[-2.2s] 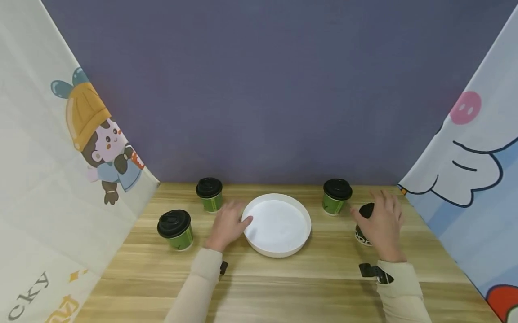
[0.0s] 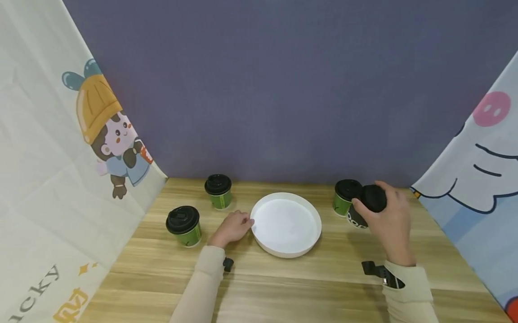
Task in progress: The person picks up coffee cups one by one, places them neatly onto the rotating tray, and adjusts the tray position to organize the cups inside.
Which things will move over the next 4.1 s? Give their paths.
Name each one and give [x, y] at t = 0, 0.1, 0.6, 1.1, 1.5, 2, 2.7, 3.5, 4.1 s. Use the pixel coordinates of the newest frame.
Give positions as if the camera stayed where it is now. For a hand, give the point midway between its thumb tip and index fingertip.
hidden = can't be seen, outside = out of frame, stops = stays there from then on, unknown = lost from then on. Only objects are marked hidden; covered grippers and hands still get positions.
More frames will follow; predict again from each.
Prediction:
black lidded coffee cup: [368, 205] [363, 204] [326, 208] [305, 210] [288, 214] [278, 220] [274, 223] [270, 225] [266, 229]
right hand: [369, 192] [364, 192] [326, 196] [303, 199] [285, 203] [273, 211] [268, 215] [263, 219] [261, 219]

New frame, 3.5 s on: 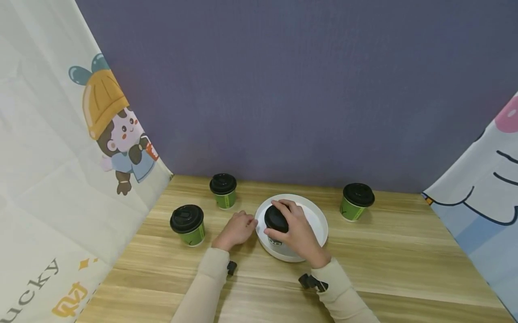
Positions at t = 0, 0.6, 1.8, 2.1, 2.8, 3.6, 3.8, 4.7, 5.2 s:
green coffee cup with black lid: [356, 202] [356, 202] [356, 202] [356, 202] [356, 202] [356, 202] [356, 202] [349, 210] [350, 212]
left hand: [257, 226] [254, 227] [255, 235] [255, 236] [256, 235] [254, 230] [253, 230] [255, 235] [258, 244]
right hand: [270, 217] [267, 218] [267, 216] [268, 216] [295, 203] [347, 199] [350, 200] [352, 203] [353, 203]

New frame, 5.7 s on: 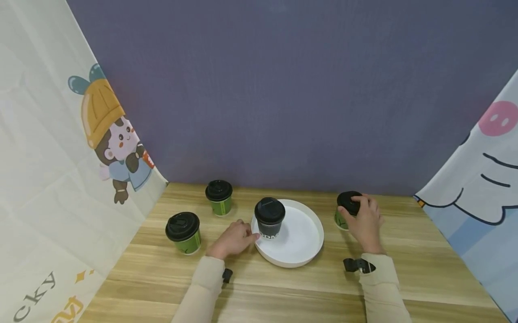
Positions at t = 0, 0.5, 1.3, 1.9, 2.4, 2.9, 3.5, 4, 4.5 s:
black lidded coffee cup: [270, 218] [270, 216] [270, 216] [269, 215] [270, 214] [271, 212] [273, 210] [273, 209] [276, 204]
green coffee cup with black lid: [349, 210] [349, 211] [349, 214] [349, 213] [347, 208] [346, 204] [335, 203] [324, 207] [316, 204]
right hand: [351, 203] [356, 201] [355, 204] [354, 203] [354, 197] [353, 194] [341, 195] [330, 198] [319, 197]

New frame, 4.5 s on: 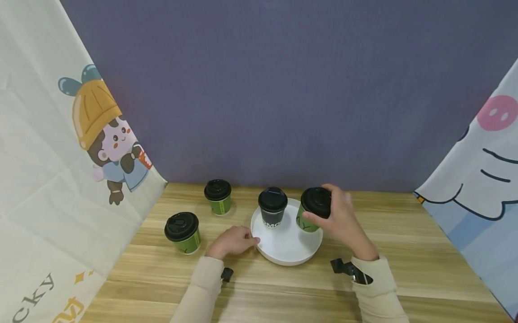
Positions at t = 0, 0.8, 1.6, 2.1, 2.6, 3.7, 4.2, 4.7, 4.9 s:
round white rotating tray: [287, 231] [282, 231] [282, 231] [282, 231] [282, 232] [277, 240] stops
green coffee cup with black lid: [313, 209] [297, 215] [280, 224] [275, 228] [270, 233] [262, 238] stops
left hand: [257, 246] [252, 243] [250, 239] [250, 239] [250, 239] [246, 244] stops
right hand: [318, 201] [298, 208] [280, 217] [273, 222] [267, 228] [259, 232] [259, 230] [291, 210] [300, 210]

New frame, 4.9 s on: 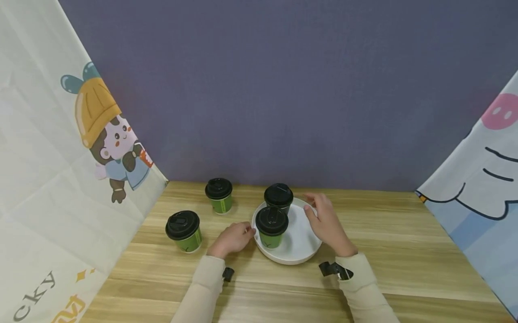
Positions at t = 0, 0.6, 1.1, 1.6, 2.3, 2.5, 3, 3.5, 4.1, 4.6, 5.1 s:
black lidded coffee cup: [278, 203] [281, 202] [283, 201] [283, 201] [284, 202] [286, 202] [287, 202] [290, 202] [290, 202] stops
green coffee cup with black lid: [271, 228] [270, 225] [269, 223] [268, 223] [267, 221] [267, 220] [267, 218] [268, 216] stops
left hand: [255, 236] [254, 231] [253, 229] [248, 220] [214, 196] [205, 198] [200, 208] [203, 213] [202, 217] [199, 221] [200, 215]
right hand: [308, 202] [324, 212] [323, 221] [323, 223] [324, 227] [325, 228] [326, 230] [328, 232] [325, 226] [324, 227] [326, 231]

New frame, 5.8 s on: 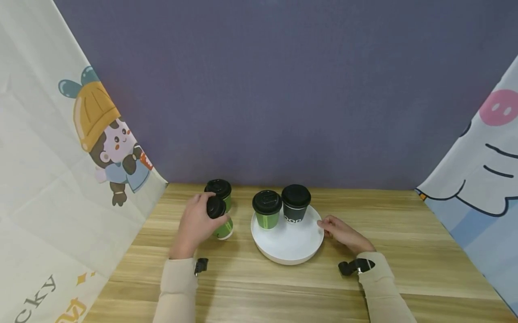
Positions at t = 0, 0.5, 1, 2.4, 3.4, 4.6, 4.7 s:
black lidded coffee cup: [295, 205] [296, 204] [299, 206] [302, 209] [305, 210] stops
green coffee cup with black lid: [267, 209] [267, 209] [269, 207] [272, 203] [277, 201] stops
green coffee cup with black lid: [216, 216] [229, 215] [237, 214] [259, 221] [270, 226] stops
left hand: [222, 205] [237, 203] [243, 203] [267, 214] [277, 219] stops

